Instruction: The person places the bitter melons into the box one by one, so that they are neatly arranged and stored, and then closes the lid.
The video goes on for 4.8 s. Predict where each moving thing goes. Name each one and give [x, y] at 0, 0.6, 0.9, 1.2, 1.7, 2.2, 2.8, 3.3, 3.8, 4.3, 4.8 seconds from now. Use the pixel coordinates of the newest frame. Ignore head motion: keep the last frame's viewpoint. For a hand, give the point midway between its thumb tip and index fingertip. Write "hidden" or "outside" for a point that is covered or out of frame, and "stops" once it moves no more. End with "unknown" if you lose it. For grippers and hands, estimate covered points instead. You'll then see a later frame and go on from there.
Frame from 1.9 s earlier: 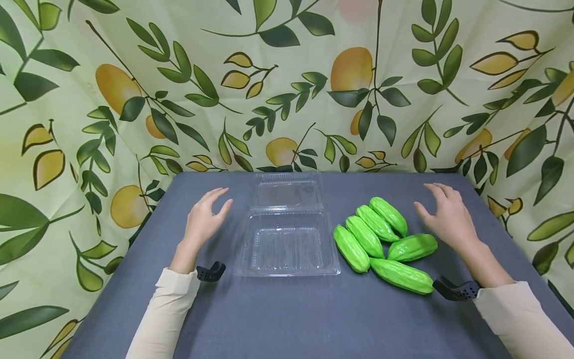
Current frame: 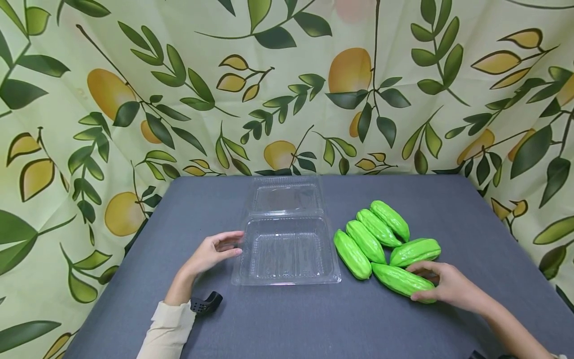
green bitter melon: [404, 282] [412, 279] [405, 269] [392, 255] [362, 242] [338, 240] [315, 237] [298, 241] [286, 242] [275, 245] [267, 249]
right hand: [415, 289] [423, 285] [417, 273] [402, 258] [371, 241] [346, 239] [319, 237] [299, 244] [286, 245] [275, 250] [266, 254]

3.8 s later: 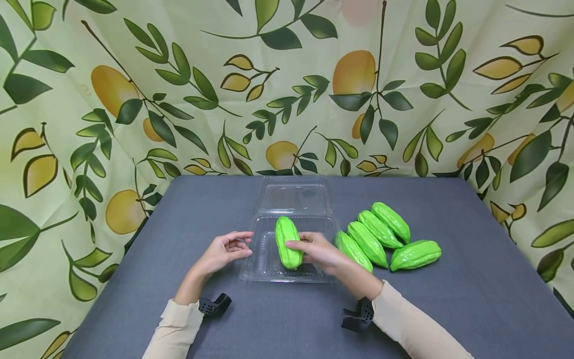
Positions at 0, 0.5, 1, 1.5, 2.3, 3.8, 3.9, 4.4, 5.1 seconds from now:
green bitter melon: [289, 242] [277, 245] [269, 249] stops
right hand: [289, 245] [278, 250] [268, 254] [269, 255] [280, 252] [315, 251] [318, 251] [341, 246] [382, 242]

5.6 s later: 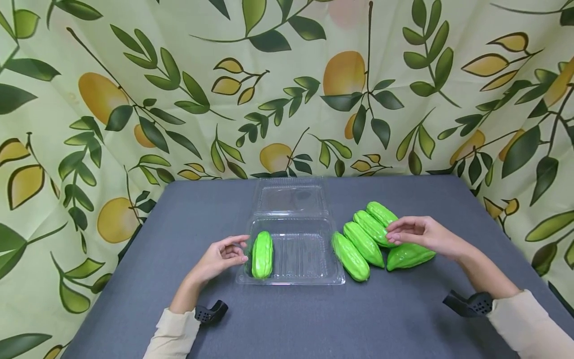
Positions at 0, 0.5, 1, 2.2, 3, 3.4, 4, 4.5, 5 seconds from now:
green bitter melon: [412, 255] [412, 255] [412, 255] [412, 255] [418, 252] [417, 248] [412, 243] [404, 240] [392, 238]
right hand: [396, 237] [414, 232] [420, 232] [420, 254] [427, 251] [427, 247] [424, 241] [417, 237] [406, 233]

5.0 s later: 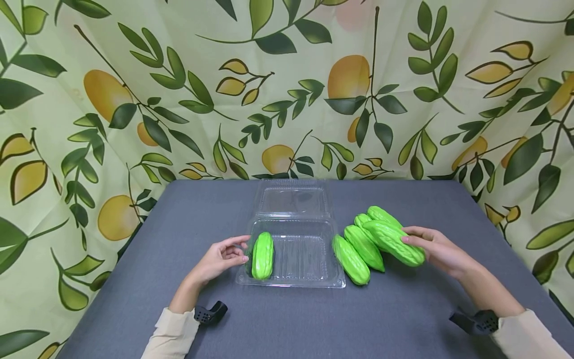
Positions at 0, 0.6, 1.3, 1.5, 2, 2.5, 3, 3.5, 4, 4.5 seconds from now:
green bitter melon: [395, 242] [376, 249] [361, 246] [355, 246] [342, 246] [329, 247] [313, 247] [303, 249] [296, 249] [289, 248]
right hand: [407, 237] [387, 241] [370, 240] [365, 239] [350, 243] [338, 242] [319, 246] [307, 248] [300, 248] [292, 248]

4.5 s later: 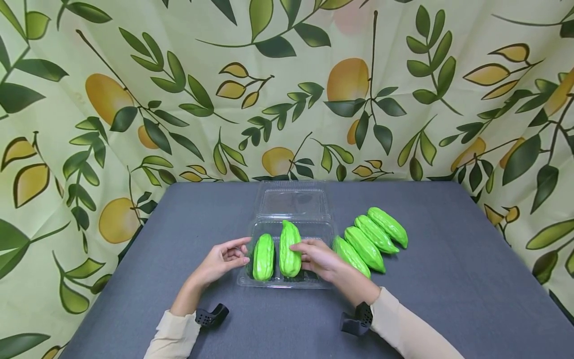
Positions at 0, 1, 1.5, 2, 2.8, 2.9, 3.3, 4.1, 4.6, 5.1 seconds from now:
green bitter melon: [290, 249] [284, 255] stops
right hand: [293, 250] [289, 255] [288, 260] [295, 259] [304, 252] [306, 250] [311, 245] [344, 229] [358, 225] [371, 216]

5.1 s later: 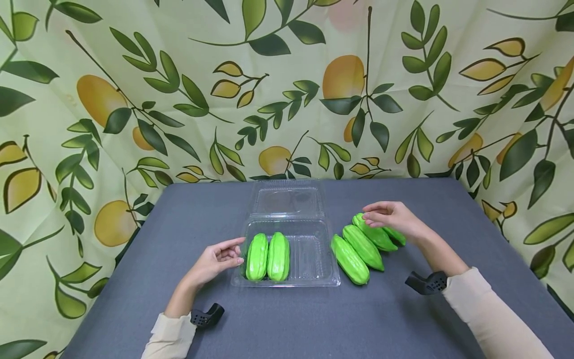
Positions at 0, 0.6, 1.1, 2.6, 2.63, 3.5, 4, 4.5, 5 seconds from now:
green bitter melon: [389, 228] [389, 228] [389, 228] [386, 224] [386, 224] [386, 224] [387, 221] [389, 218] [389, 215]
right hand: [369, 214] [381, 206] [388, 203] [389, 216] [389, 216] [389, 217] [391, 214] [394, 210] [394, 207]

